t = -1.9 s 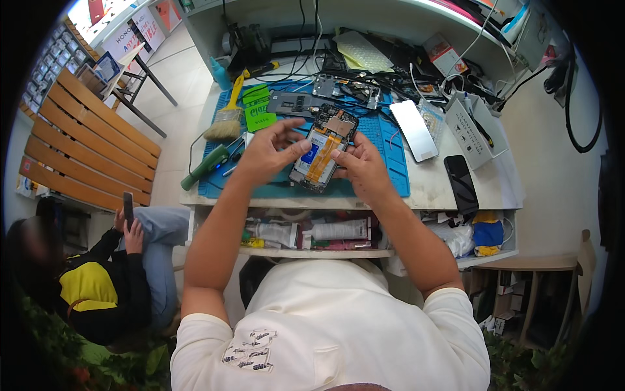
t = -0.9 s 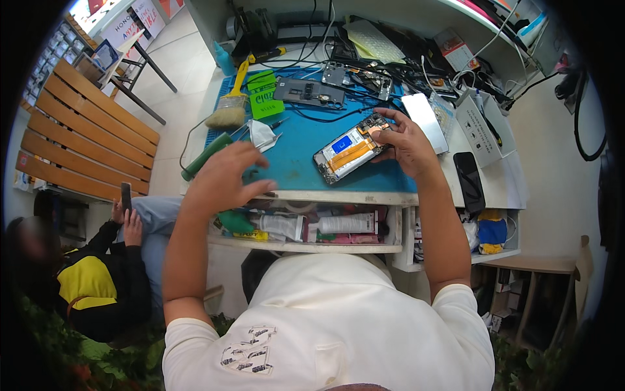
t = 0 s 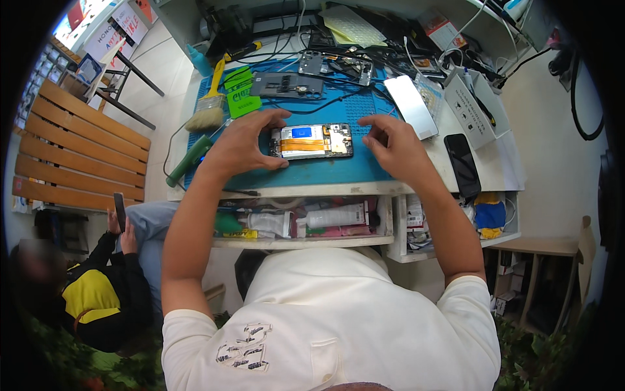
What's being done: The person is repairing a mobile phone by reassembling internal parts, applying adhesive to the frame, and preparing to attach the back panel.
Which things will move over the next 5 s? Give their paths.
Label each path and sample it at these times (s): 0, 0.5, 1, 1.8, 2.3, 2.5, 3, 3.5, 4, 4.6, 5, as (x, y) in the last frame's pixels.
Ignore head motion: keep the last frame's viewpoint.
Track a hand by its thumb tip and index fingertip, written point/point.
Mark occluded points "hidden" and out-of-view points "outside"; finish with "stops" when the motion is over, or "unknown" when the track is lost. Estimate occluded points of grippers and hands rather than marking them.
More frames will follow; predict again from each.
small black speaker module: (287, 83) (287, 83) (287, 83) (293, 77) (296, 73) (295, 68) (293, 102) (276, 134) (278, 132) (271, 126) (279, 147)
left hand: (283, 164)/(287, 113) (284, 189)/(278, 146) (286, 196)/(277, 153) (294, 97)/(297, 86) (300, 66)/(294, 67) (295, 60)/(290, 62) (280, 118)/(284, 108) (275, 133)/(277, 120) (277, 138)/(285, 118) (268, 116)/(270, 115) (278, 130)/(279, 127)
right hand: (366, 140)/(362, 125) (351, 171)/(347, 158) (353, 177)/(348, 160) (355, 173)/(347, 160) (355, 169)/(349, 159) (350, 155)/(347, 148) (297, 81)/(292, 89) (290, 119)/(292, 116) (292, 138)/(298, 136) (294, 143)/(293, 140) (306, 175)/(293, 161)

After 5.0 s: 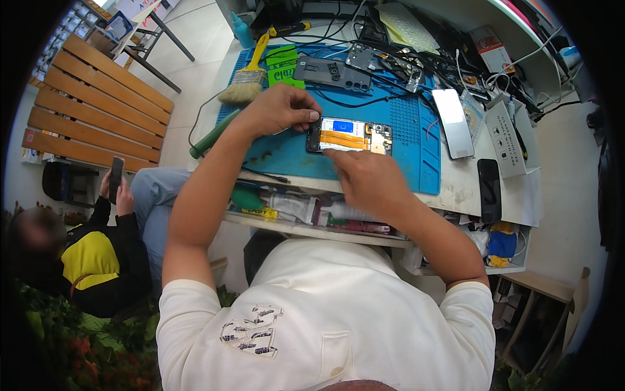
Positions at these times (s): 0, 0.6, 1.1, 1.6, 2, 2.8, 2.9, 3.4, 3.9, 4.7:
black phone midframe: (384, 68) (384, 68) (384, 68) (384, 68) (384, 68) (376, 65) (368, 67) (292, 118) (296, 124) (302, 123)
left hand: (317, 117)/(318, 114) (315, 124)/(317, 114) (301, 134)/(312, 124) (290, 130)/(308, 124) (325, 60)/(329, 52) (348, 31)/(347, 27) (342, 28)/(342, 25) (316, 72)/(306, 73) (313, 75)/(305, 75) (319, 72)/(314, 72)
right hand: (339, 169)/(329, 152) (334, 179)/(318, 151) (323, 175)/(316, 152) (317, 171)/(318, 152) (356, 169)/(355, 148) (420, 80)/(422, 78) (425, 78)/(427, 75) (380, 142)/(371, 132) (379, 141)/(373, 133) (379, 142)/(377, 130)

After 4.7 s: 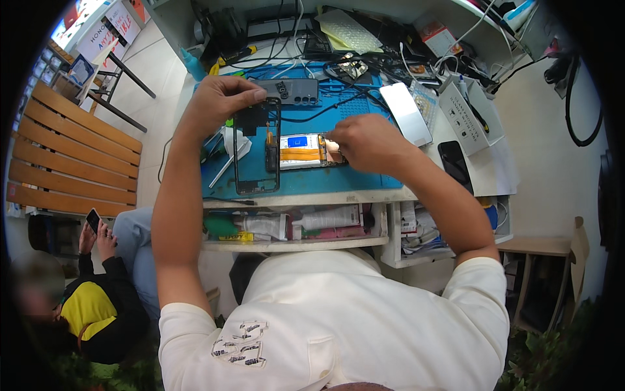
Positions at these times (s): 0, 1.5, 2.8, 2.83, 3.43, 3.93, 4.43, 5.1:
black phone midframe: (258, 146) (293, 108) (296, 104) (296, 105) (305, 114) stops
left hand: (265, 95)/(261, 95) (293, 94)/(285, 92) (293, 95)/(295, 88) (293, 95)/(294, 88) (314, 129)/(311, 117) (313, 132)/(308, 127) (311, 142)/(309, 136) (307, 141)/(308, 135)
right hand: (334, 149)/(330, 138) (321, 123)/(319, 115) (322, 127)/(314, 115) (322, 125)/(315, 115) (321, 122)/(320, 116) (319, 130)/(321, 127) (325, 140)/(326, 134) (338, 149)/(332, 143)

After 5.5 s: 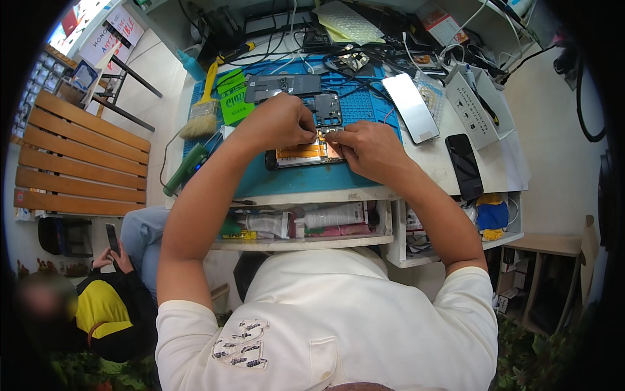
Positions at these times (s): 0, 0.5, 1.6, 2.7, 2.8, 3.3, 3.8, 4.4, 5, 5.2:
opened phone with exposed battery and orange ribbon cables: (307, 151) (307, 151) (307, 151) (307, 151) (308, 146) (297, 132) (288, 132) (290, 131) (283, 129) (269, 126)
black phone midframe: (308, 109) (308, 109) (300, 108) (312, 145) (312, 145) (301, 130) (294, 129) (295, 127) (288, 125) (273, 122)
left hand: (308, 138)/(309, 131) (308, 138)/(309, 131) (265, 114)/(260, 98) (278, 169)/(286, 126) (284, 169)/(295, 120) (298, 165)/(304, 106) (294, 168)/(302, 100) (297, 167)/(303, 94) (290, 158)/(289, 94) (281, 161)/(277, 92)
right hand: (339, 147)/(332, 142) (336, 149)/(333, 142) (342, 108)/(341, 92) (353, 166)/(337, 122) (353, 164)/(335, 122) (339, 151)/(324, 93) (324, 150)/(313, 107) (320, 123)/(311, 108) (312, 131)/(303, 106) (285, 139)/(285, 88)

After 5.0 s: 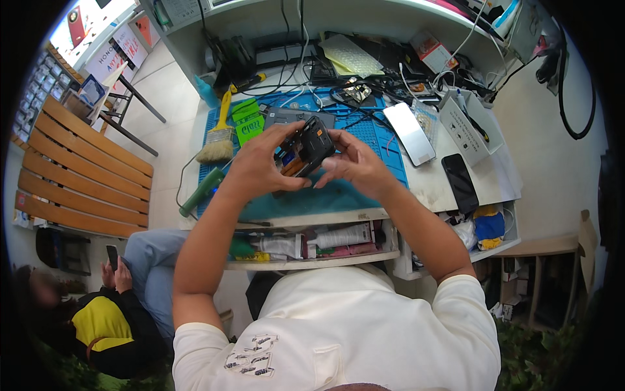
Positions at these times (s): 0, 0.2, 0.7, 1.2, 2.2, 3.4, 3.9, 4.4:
opened phone with exposed battery and orange ribbon cables: (300, 155) (288, 152) (284, 153) (289, 150) (308, 146) (331, 126) (336, 141) (349, 162)
black phone midframe: (303, 152) (290, 149) (285, 150) (291, 147) (307, 144) (331, 124) (336, 139) (349, 161)
left hand: (305, 182)/(303, 124) (297, 185)/(293, 122) (289, 192)/(291, 121) (302, 167)/(288, 116) (288, 120)/(294, 128) (316, 154)/(317, 156) (322, 166)/(324, 166) (319, 161)/(324, 140)
right hand: (327, 158)/(315, 135) (303, 164)/(299, 118) (295, 162)/(287, 118) (303, 136)/(296, 142) (327, 119)/(322, 138) (355, 118)/(331, 142) (363, 116)/(338, 124) (345, 134)/(333, 157)

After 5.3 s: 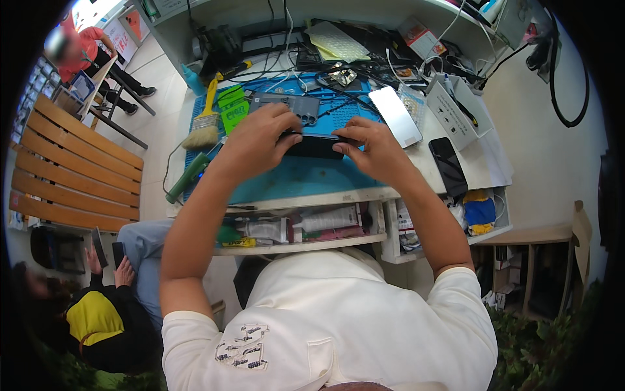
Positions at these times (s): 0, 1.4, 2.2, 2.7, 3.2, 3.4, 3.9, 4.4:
opened phone with exposed battery and orange ribbon cables: (315, 148) (301, 142) (309, 159) (313, 158) (312, 159) (308, 166) (315, 172) (317, 170)
black phone midframe: (315, 142) (300, 134) (307, 159) (312, 158) (310, 159) (308, 165) (314, 171) (316, 169)
left hand: (296, 140)/(296, 129) (282, 134)/(285, 122) (274, 181)/(273, 160) (296, 183)/(299, 146) (284, 149)/(279, 141) (277, 164)/(277, 155) (270, 178)/(270, 164) (273, 169)/(270, 156)
right hand: (337, 149)/(335, 136) (316, 134)/(316, 129) (345, 173)/(342, 146) (335, 179)/(329, 146) (333, 172)/(331, 136) (341, 167)/(344, 156) (356, 174)/(353, 166) (362, 158)/(337, 164)

